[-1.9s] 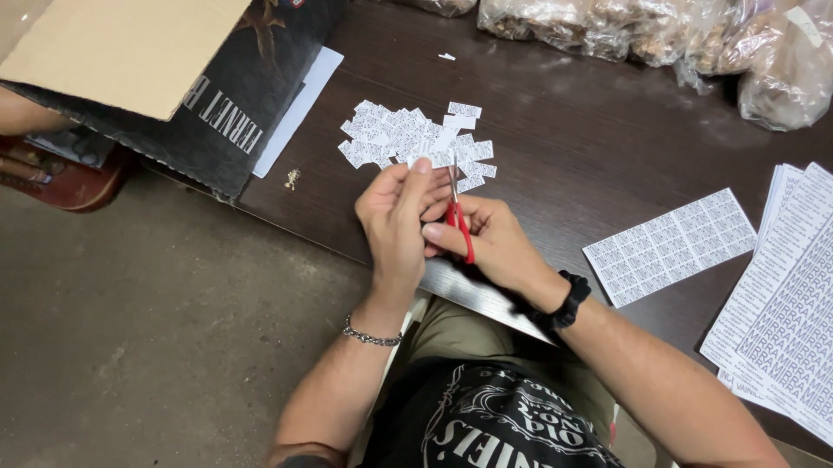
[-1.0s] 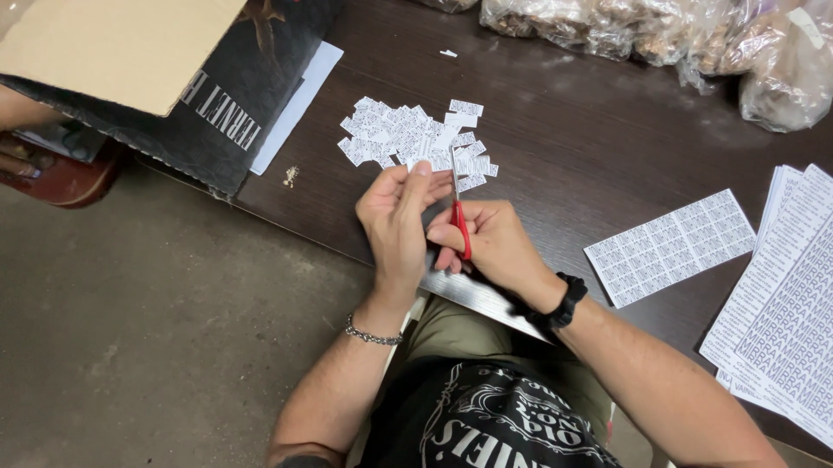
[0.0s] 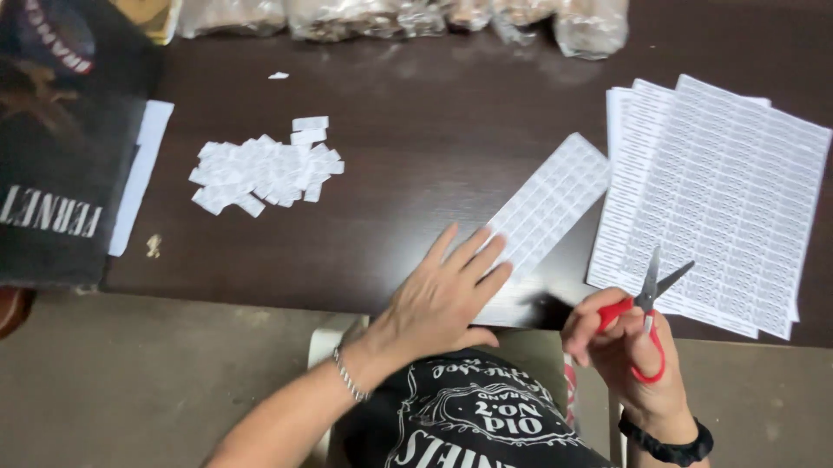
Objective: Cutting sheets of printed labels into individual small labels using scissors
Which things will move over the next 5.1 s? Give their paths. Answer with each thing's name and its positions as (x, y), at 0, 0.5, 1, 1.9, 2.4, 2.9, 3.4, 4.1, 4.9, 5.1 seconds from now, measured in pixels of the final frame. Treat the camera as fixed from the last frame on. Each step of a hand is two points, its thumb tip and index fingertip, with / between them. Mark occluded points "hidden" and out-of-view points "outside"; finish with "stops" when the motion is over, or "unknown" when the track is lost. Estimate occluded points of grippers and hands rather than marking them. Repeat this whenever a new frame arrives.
red-handled scissors: (644, 306) (646, 301) (670, 288) (514, 259) (512, 253) (513, 251) (519, 252) (526, 250) stops
narrow sheet of printed labels: (536, 217) (565, 229) (556, 212) (473, 71) (487, 90) (491, 95) (502, 96) (526, 124) (546, 142) (542, 138)
left hand: (493, 349)/(508, 265) (520, 335)/(521, 283) (498, 280)/(511, 278) (453, 141)/(451, 168) (460, 154)/(453, 186) (464, 158)/(454, 187) (466, 156)/(459, 181) (479, 174)/(474, 192) (499, 190)/(493, 208) (499, 192)/(492, 210)
right hand: (635, 317)/(578, 312) (607, 321)/(583, 301) (643, 296)/(601, 284) (484, 299)/(478, 269) (483, 290)/(480, 267) (480, 287)/(478, 271) (476, 284)/(477, 277) (481, 277)/(481, 274) (487, 272)/(489, 274) (486, 274)/(490, 278)

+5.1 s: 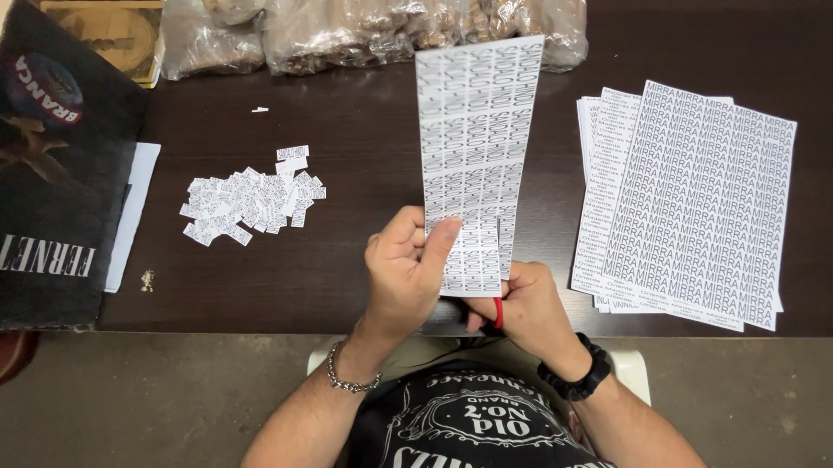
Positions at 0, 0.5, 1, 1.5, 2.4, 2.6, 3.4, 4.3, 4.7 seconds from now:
red-handled scissors: (498, 273) (497, 279) (501, 274) (499, 289) (495, 283) (490, 281) (479, 269) stops
narrow sheet of printed labels: (472, 174) (459, 181) (468, 200) (467, 222) (462, 253) (455, 251) (441, 264) (438, 276) (443, 294)
left hand: (452, 222)/(449, 238) (460, 200)/(458, 220) (465, 215)/(452, 241) (465, 237)/(452, 262) (463, 265)/(448, 292) (454, 264)/(443, 291) (446, 225)/(417, 263) (442, 242)/(420, 266) (438, 223)/(423, 252)
right hand: (458, 296)/(462, 299) (456, 303)/(462, 304) (451, 308)/(463, 302) (454, 325)/(464, 318) (439, 315)/(463, 310) (437, 310)/(458, 309) (438, 303)/(469, 303) (444, 302)/(446, 284) (430, 306)/(436, 287)

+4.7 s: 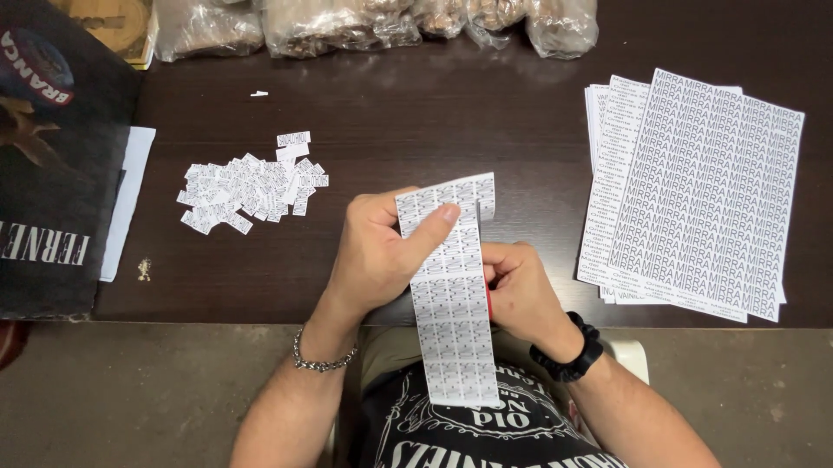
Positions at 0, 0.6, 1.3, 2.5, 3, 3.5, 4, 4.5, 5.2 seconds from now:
red-handled scissors: (484, 257) (484, 248) (589, 223) (523, 241) (507, 231) (367, 236) (325, 232) (352, 173) (293, 237)
narrow sheet of printed labels: (450, 286) (454, 278) (425, 173) (507, 166) stops
thin strip of labels: hidden hidden (466, 284) (435, 327) (375, 262) (293, 226) (255, 225) (255, 239) (220, 235)
left hand: (449, 214)/(432, 243) (446, 217)/(428, 249) (429, 109)/(419, 129) (425, 350)/(437, 335) (393, 253)/(401, 278) (326, 213)/(334, 219) (281, 208)/(294, 212) (291, 219)/(293, 207) (241, 212)/(259, 221)
right hand: (437, 297)/(443, 279) (445, 284)/(449, 264) (538, 231)/(540, 228) (461, 263)/(475, 243) (449, 245)/(461, 206) (340, 282)/(341, 268) (298, 275)/(299, 268) (309, 216)/(319, 182) (265, 278)/(272, 271)

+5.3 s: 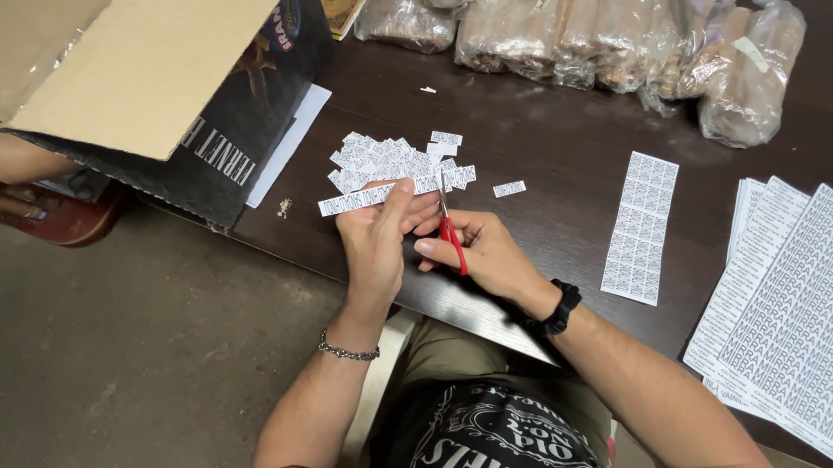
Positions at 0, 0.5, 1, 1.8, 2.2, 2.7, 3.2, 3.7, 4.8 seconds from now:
red-handled scissors: (445, 218) (452, 213) (494, 186) (445, 216) (504, 177) (443, 222) (443, 221) (517, 303) (685, 371)
narrow sheet of printed labels: (640, 226) (640, 226) (640, 226) (640, 226) (640, 226) (640, 226) (640, 226) (640, 226) (593, 314)
thin strip of labels: (381, 195) (375, 198) (368, 189) (400, 189) (427, 199) (426, 184) (419, 188) hidden hidden
left hand: (415, 181)/(419, 194) (407, 185)/(411, 194) (386, 177)/(389, 189) (421, 180)/(425, 201) (422, 203)/(424, 207) (419, 185)/(426, 201) (423, 189)/(432, 200) (403, 217)/(371, 256) (588, 373)/(584, 364)
right hand: (413, 247)/(413, 242) (420, 240)/(422, 237) (454, 194)/(455, 188) (415, 245)/(420, 245) (455, 197)/(471, 175) (407, 249)/(410, 244) (412, 247)/(419, 253) (518, 308)/(485, 342) (656, 375)/(620, 361)

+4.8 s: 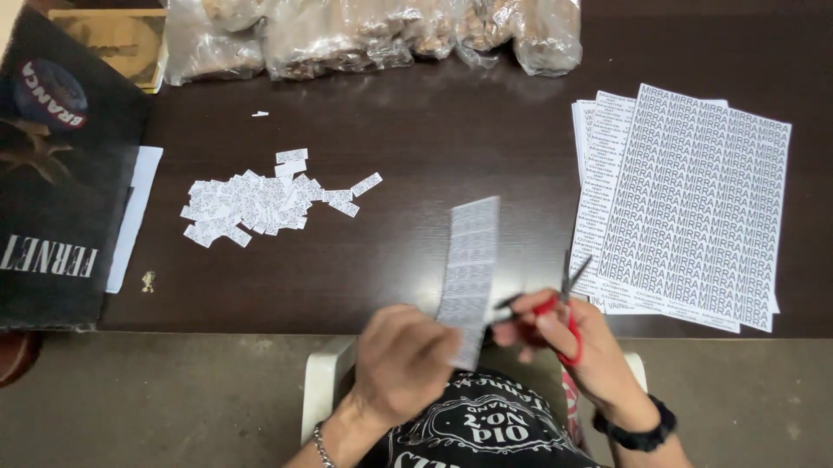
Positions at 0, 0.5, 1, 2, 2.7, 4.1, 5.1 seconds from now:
red-handled scissors: (561, 302) (544, 280) (461, 284) (463, 283) (466, 285) (477, 285) (479, 278)
narrow sheet of printed labels: (469, 279) (491, 271) (396, 140) (414, 164) (414, 167) (433, 217) (440, 202)
left hand: (468, 340)/(459, 335) (475, 318)/(443, 338) (412, 188)/(411, 204) (411, 203)/(413, 214) (418, 209)/(416, 229) (449, 238)/(446, 240) (427, 211)/(422, 234)
right hand: (534, 316)/(510, 312) (488, 291)/(506, 272) (433, 326)/(431, 299) (434, 318)/(435, 297) (427, 319)/(435, 318) (440, 310)/(442, 308) (440, 310)/(452, 308)

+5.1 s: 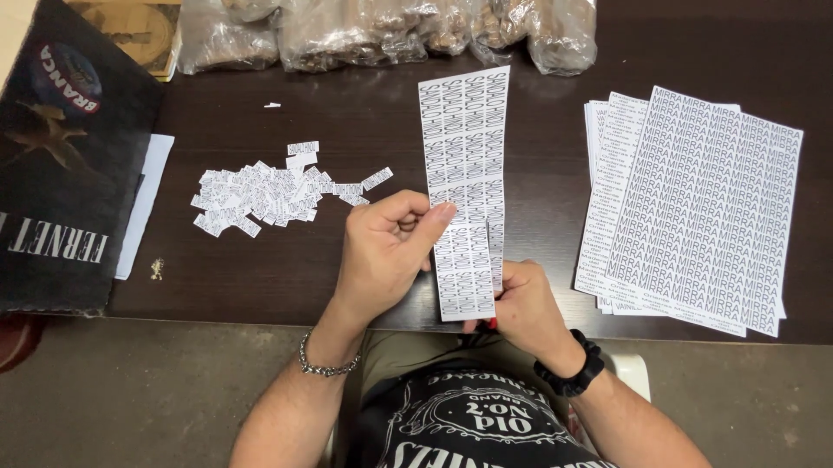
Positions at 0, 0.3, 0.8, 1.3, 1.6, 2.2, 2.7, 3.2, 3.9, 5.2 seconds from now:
red-handled scissors: (492, 278) (497, 274) (496, 270) (493, 272) (492, 271) (491, 267) (491, 265) (490, 256) (485, 235) (460, 296)
narrow sheet of printed labels: (465, 202) (470, 215) (468, 223) (463, 227) (461, 241) (461, 252) (460, 266) (461, 288) (457, 281) (395, 139)
thin strip of labels: hidden hidden hidden hidden hidden hidden hidden hidden (493, 195) (462, 227)
left hand: (446, 210)/(440, 232) (448, 223)/(440, 242) (450, 233)/(444, 252) (459, 241)/(448, 245) (448, 212)/(434, 240) (451, 225)/(435, 254) (453, 242)/(435, 266) (450, 217)/(434, 246) (452, 218)/(446, 240) (396, 172)/(390, 197)
right hand: (452, 308)/(464, 307) (452, 300)/(469, 297) (442, 298)/(459, 290) (448, 295)/(480, 303) (443, 294)/(475, 301) (450, 295)/(467, 290) (452, 292)/(461, 276) (448, 285)/(459, 272) (436, 264)/(449, 254) (433, 339)/(428, 307)

